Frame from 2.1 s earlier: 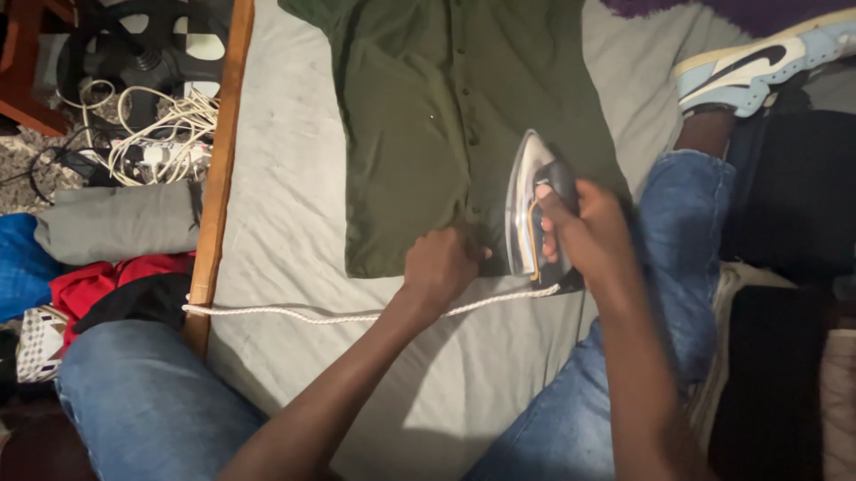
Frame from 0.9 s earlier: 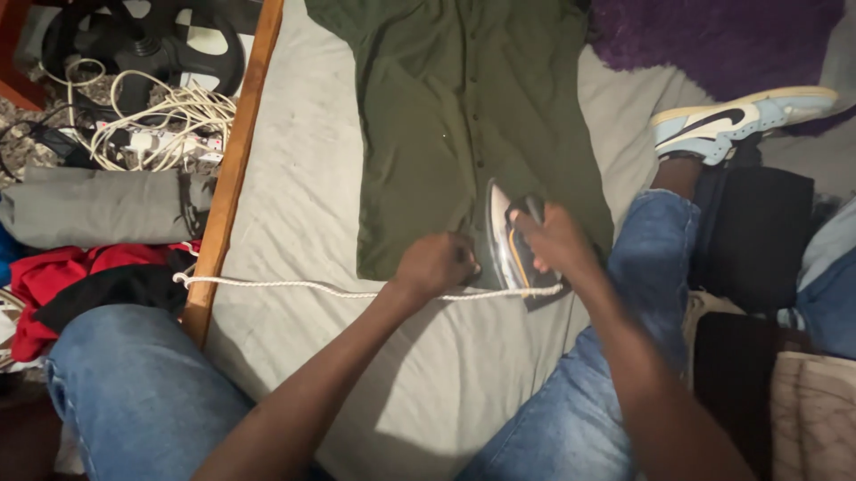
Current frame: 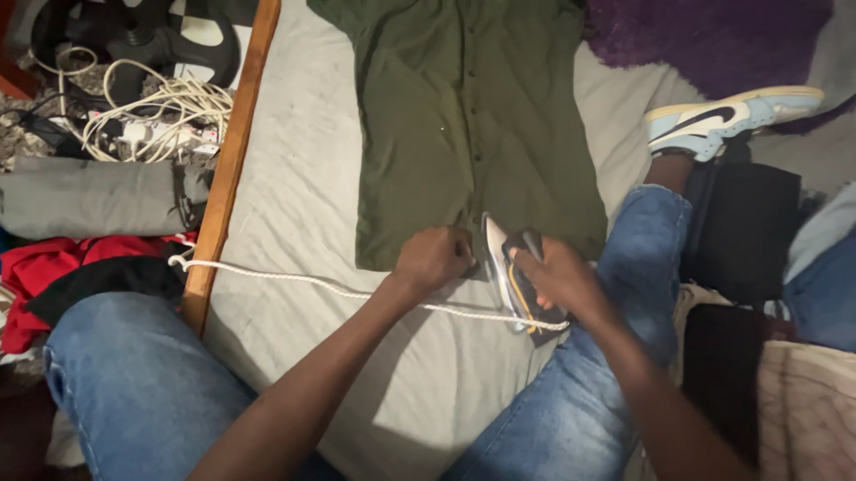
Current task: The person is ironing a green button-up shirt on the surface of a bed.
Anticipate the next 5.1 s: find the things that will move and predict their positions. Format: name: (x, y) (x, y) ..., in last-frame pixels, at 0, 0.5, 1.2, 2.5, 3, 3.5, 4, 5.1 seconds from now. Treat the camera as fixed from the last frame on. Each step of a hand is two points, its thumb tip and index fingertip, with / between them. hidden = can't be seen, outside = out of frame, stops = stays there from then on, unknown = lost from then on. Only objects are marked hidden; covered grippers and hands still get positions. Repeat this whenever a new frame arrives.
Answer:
clothes iron with white cord: (522, 278) (506, 232) (507, 229) (510, 191) (506, 187) (510, 272) (510, 299) (520, 289)
right hand: (515, 249)/(532, 268) (505, 197)/(515, 211) (503, 199)/(517, 210) (507, 163)/(518, 175) (501, 157)/(515, 175) (510, 238)/(520, 264) (504, 273)/(509, 277) (518, 268)/(524, 282)

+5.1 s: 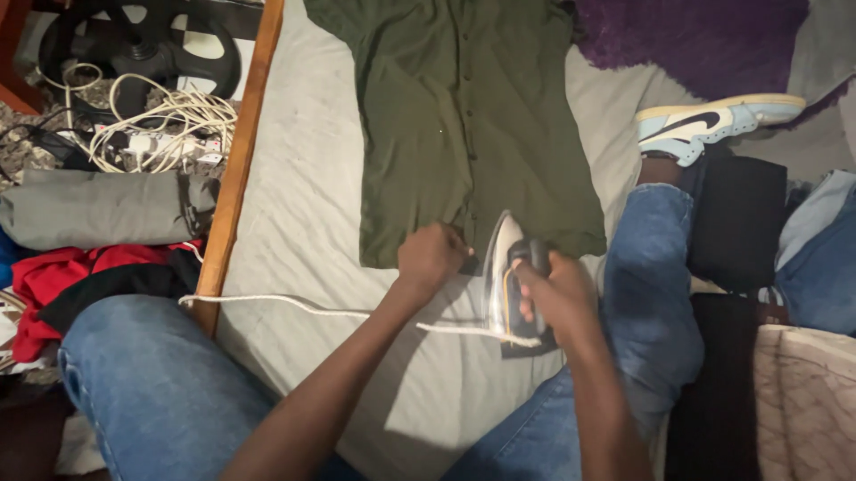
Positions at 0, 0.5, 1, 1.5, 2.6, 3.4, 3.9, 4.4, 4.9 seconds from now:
clothes iron with white cord: (518, 285) (527, 233) (563, 223) (534, 218) (562, 229) (550, 211) (551, 215) (574, 228) (553, 205)
green button-up shirt: (468, 123) (478, 131) (522, 135) (510, 133) (485, 125) stops
left hand: (470, 251)/(458, 251) (472, 252)/(461, 253) (549, 196)/(544, 190) (546, 215)/(546, 193) (579, 236)/(582, 212) (569, 208)/(575, 188) (568, 214)/(571, 203) (587, 236)/(602, 221) (578, 207)/(575, 200)
right hand: (515, 265)/(521, 278) (551, 202)/(544, 205) (596, 220)/(587, 219) (598, 244)/(601, 239) (643, 226)/(641, 224) (648, 222)/(642, 220) stops

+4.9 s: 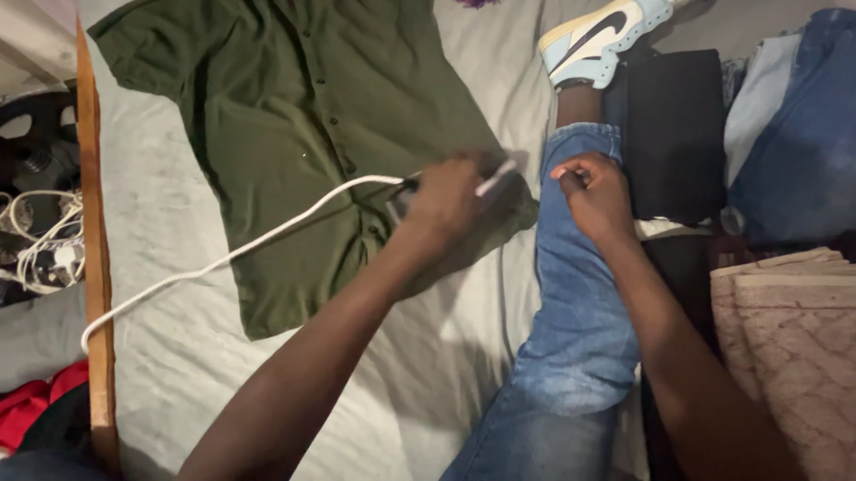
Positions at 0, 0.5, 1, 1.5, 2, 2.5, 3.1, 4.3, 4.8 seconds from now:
clothes iron with white cord: (452, 195) (438, 204) (454, 204) (469, 193) (449, 219) (444, 224) (416, 242) (268, 243) (268, 243)
left hand: (479, 189)/(475, 181) (469, 190)/(462, 180) (475, 197)/(473, 185) (489, 189)/(498, 168) (486, 219)/(481, 180) (472, 220)/(482, 202) (418, 226)/(416, 209) (487, 247)/(488, 235) (515, 245)/(512, 228)
right hand: (564, 175)/(557, 176) (562, 172)/(555, 173) (562, 175)/(556, 175) (562, 175)/(556, 174) (557, 179)/(551, 179) (558, 180)/(552, 181) (554, 185)/(549, 184) (542, 204)/(540, 187) (553, 200)/(544, 178)

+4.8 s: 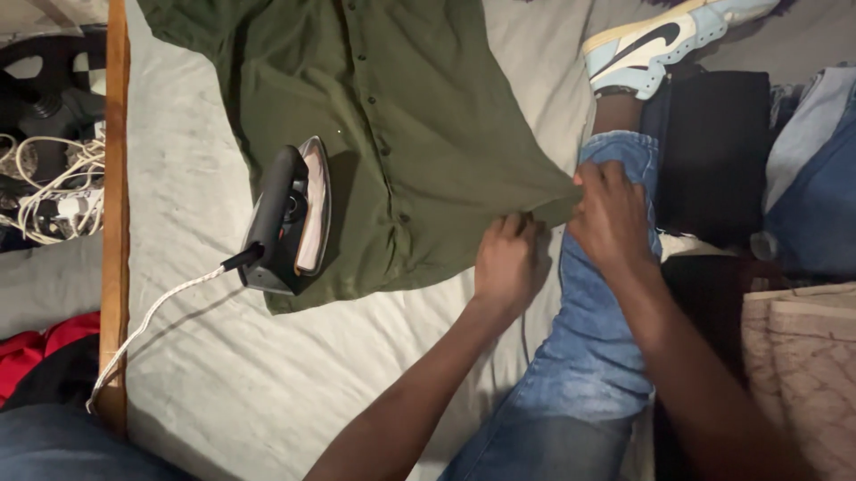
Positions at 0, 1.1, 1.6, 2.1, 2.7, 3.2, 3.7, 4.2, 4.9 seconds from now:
clothes iron with white cord: (288, 218) (288, 218) (288, 218) (290, 214) (341, 244) (468, 233) (494, 208) (476, 210) (468, 218)
green button-up shirt: (377, 122) (372, 121) (364, 121) (352, 121) stops
left hand: (540, 246)/(539, 228) (504, 257)/(505, 241) (433, 306)/(441, 275) (273, 197)/(247, 179) (328, 217)/(331, 202) (482, 254)/(475, 224) (432, 192)/(413, 190) (423, 198)/(414, 195) (420, 198)/(420, 193)
right hand: (583, 203)/(577, 179) (523, 189)/(527, 164) (515, 180)/(515, 170) (463, 215)/(455, 213) (383, 237)/(372, 240) (483, 217)/(486, 220) (497, 175)/(497, 183) (454, 166)/(474, 174) (452, 182)/(480, 173)

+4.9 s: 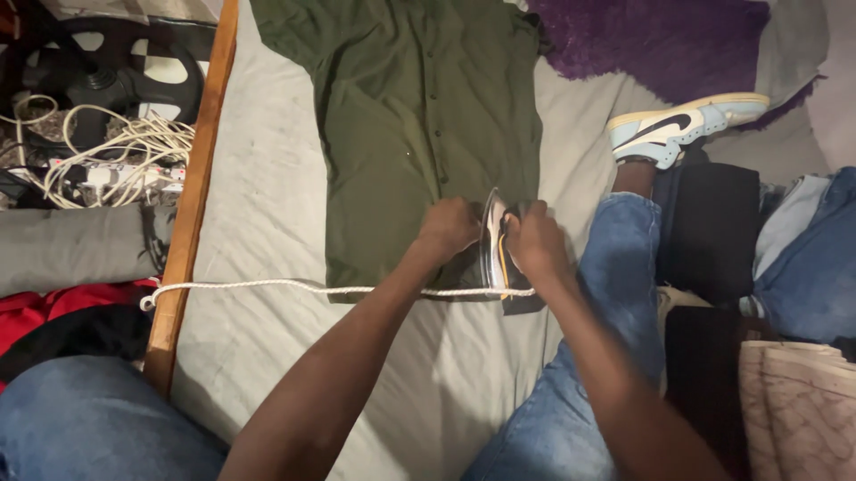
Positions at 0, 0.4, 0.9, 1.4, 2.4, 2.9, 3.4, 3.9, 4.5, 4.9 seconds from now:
clothes iron with white cord: (508, 251) (519, 218) (515, 244) (506, 269) (522, 223) (529, 205) (528, 227) (516, 270) (508, 314) (500, 336)
left hand: (477, 225)/(475, 220) (477, 227)/(477, 220) (477, 225)/(477, 221) (477, 212)/(474, 217) (482, 225)/(473, 221) (481, 223)/(471, 226) (481, 218)/(472, 224) (482, 214)/(472, 222) (488, 211)/(474, 219) (518, 222)/(503, 217)
right hand: (512, 216)/(536, 214) (520, 190)/(539, 192) (513, 210)/(535, 215) (506, 235)/(528, 233) (525, 191)/(549, 192) (533, 168)/(547, 176) (530, 197)/(553, 198) (514, 235)/(536, 233) (511, 281)/(520, 282) (516, 314)/(523, 321)

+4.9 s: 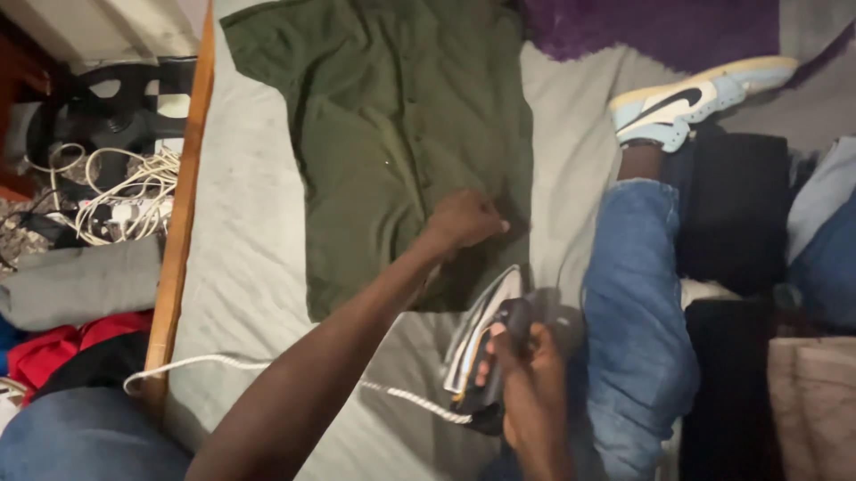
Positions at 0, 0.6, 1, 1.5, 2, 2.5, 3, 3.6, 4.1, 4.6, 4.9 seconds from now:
clothes iron with white cord: (488, 350) (485, 336) (497, 331) (477, 353) (487, 297) (471, 204) (491, 207) (479, 228) (467, 202) (462, 199) (465, 187)
left hand: (506, 229)/(492, 224) (562, 197)/(544, 211) (585, 228)/(585, 223) (609, 243)/(606, 236) (568, 183)/(564, 177) (324, 225)/(296, 223) (358, 249)/(354, 221) (397, 321)/(410, 247) (317, 203)/(295, 203) (316, 210)/(303, 222) (310, 208)/(301, 224)
right hand: (495, 330)/(505, 336) (489, 326)/(494, 335) (502, 313)/(510, 315) (480, 323)/(489, 315) (494, 283)/(498, 282) (462, 167)/(479, 170) (481, 179)/(494, 189) (469, 204)/(484, 188) (455, 187)/(476, 169) (450, 182)/(466, 170) (452, 168)/(471, 154)

